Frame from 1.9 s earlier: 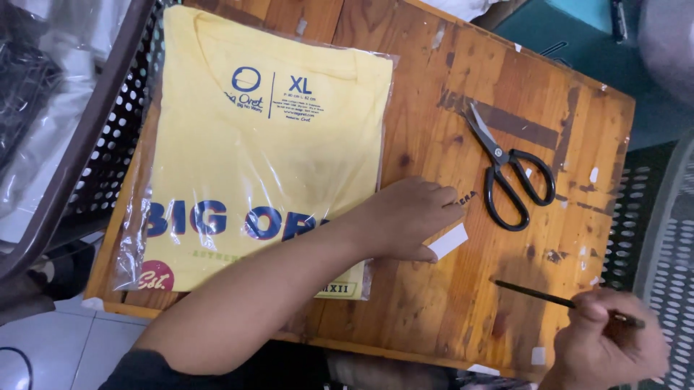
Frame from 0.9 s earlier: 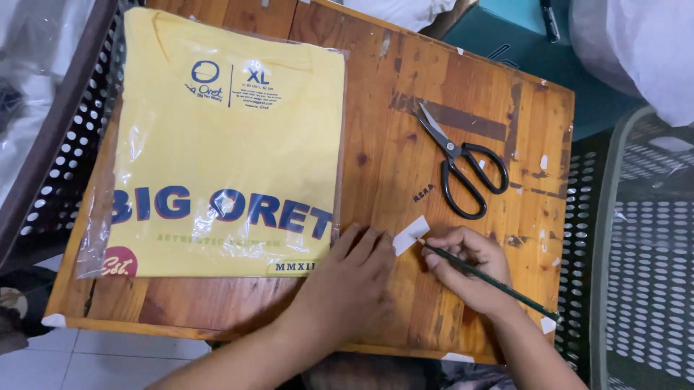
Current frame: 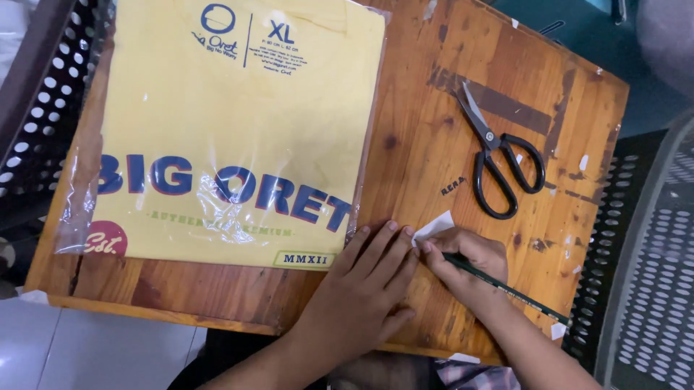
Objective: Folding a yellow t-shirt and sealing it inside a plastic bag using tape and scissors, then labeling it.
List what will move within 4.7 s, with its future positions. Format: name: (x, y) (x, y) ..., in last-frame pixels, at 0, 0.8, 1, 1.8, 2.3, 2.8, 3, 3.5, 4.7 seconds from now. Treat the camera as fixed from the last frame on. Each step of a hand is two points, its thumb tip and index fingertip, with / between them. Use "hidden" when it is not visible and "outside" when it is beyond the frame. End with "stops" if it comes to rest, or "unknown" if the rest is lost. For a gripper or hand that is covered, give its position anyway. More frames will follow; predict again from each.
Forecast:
dark green pencil: (497, 284) (492, 278) (491, 275) (491, 274) (493, 274) (494, 272) (496, 273) (498, 274) (516, 269)
right hand: (424, 249)/(441, 257) (426, 248)/(444, 256) (425, 246)/(439, 252) (426, 242)/(442, 251) (430, 242)/(446, 255) (432, 239)/(449, 253) (432, 242)/(452, 256) (432, 239)/(452, 253) (452, 235)/(468, 250)

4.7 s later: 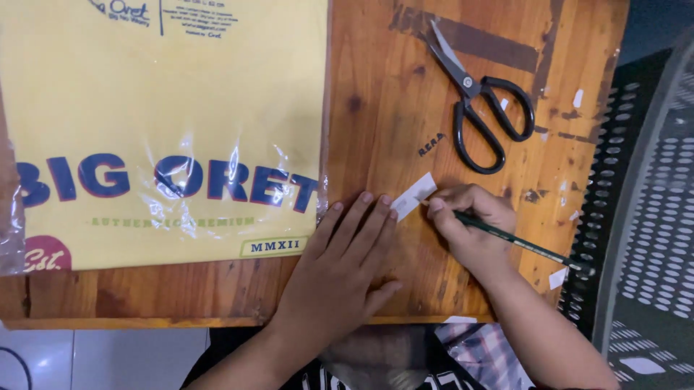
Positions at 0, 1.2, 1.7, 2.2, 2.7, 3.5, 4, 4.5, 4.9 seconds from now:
left hand: (401, 283)/(390, 211) (405, 284)/(398, 215) stops
right hand: (433, 205)/(451, 219) (431, 202)/(450, 219) (428, 203)/(445, 217) (434, 200)/(453, 219) (432, 201)/(451, 218) (435, 199)/(451, 215) (435, 196)/(454, 215) (440, 195)/(459, 214) (444, 194)/(459, 211)

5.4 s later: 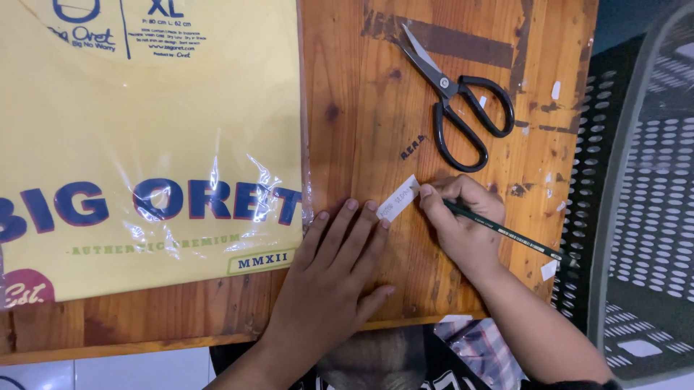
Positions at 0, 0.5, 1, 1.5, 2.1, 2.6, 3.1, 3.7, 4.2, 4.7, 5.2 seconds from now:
dark green pencil: (493, 226) (497, 228) (508, 232) (473, 262) (434, 249) (452, 307) outside (374, 386) (332, 318) (293, 207) (271, 185)
small white label sticker: (398, 199) (398, 199) (398, 199) (398, 199) (401, 206) (401, 220) (387, 273) (260, 268) (223, 218) (172, 142) (162, 142)
left hand: (393, 287)/(381, 221) (394, 287)/(382, 219) (397, 291)/(383, 221) (405, 299)/(381, 231) (410, 305)/(386, 234) (407, 326)/(391, 257) outside/(390, 317) (195, 351)/(228, 321) (190, 293)/(190, 259) (60, 183)/(94, 162) (56, 155)/(85, 141)
right hand: (424, 191)/(438, 210) (424, 192)/(437, 208) (448, 189)/(454, 206) (433, 201)/(440, 204) (434, 195)/(433, 194) (450, 252)/(442, 252) (428, 327)/(466, 334) (263, 299)/(285, 319) (214, 257)/(264, 246) (180, 153)/(238, 135) (179, 139)/(217, 126)

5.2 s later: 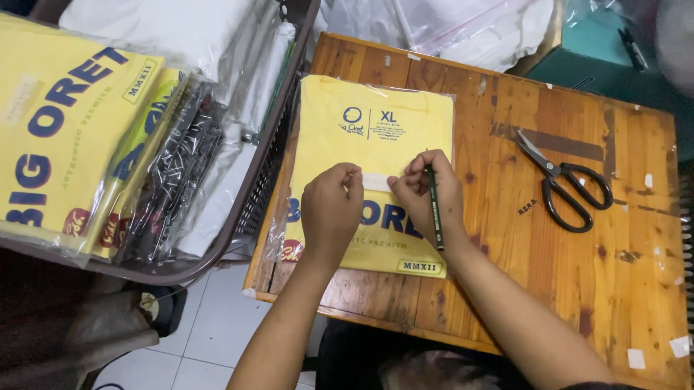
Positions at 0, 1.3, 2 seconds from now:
yellow t-shirt in clear plastic bag: (371, 177) (367, 166) (386, 185)
dark green pencil: (435, 204) (440, 231) (497, 210)
small white label sticker: (376, 182) (371, 173) (392, 189)
left hand: (353, 176)/(357, 174) (340, 189)/(304, 154) (303, 199)/(286, 178)
right hand: (393, 178)/(414, 171) (421, 192)/(440, 190) (465, 186)/(486, 177)

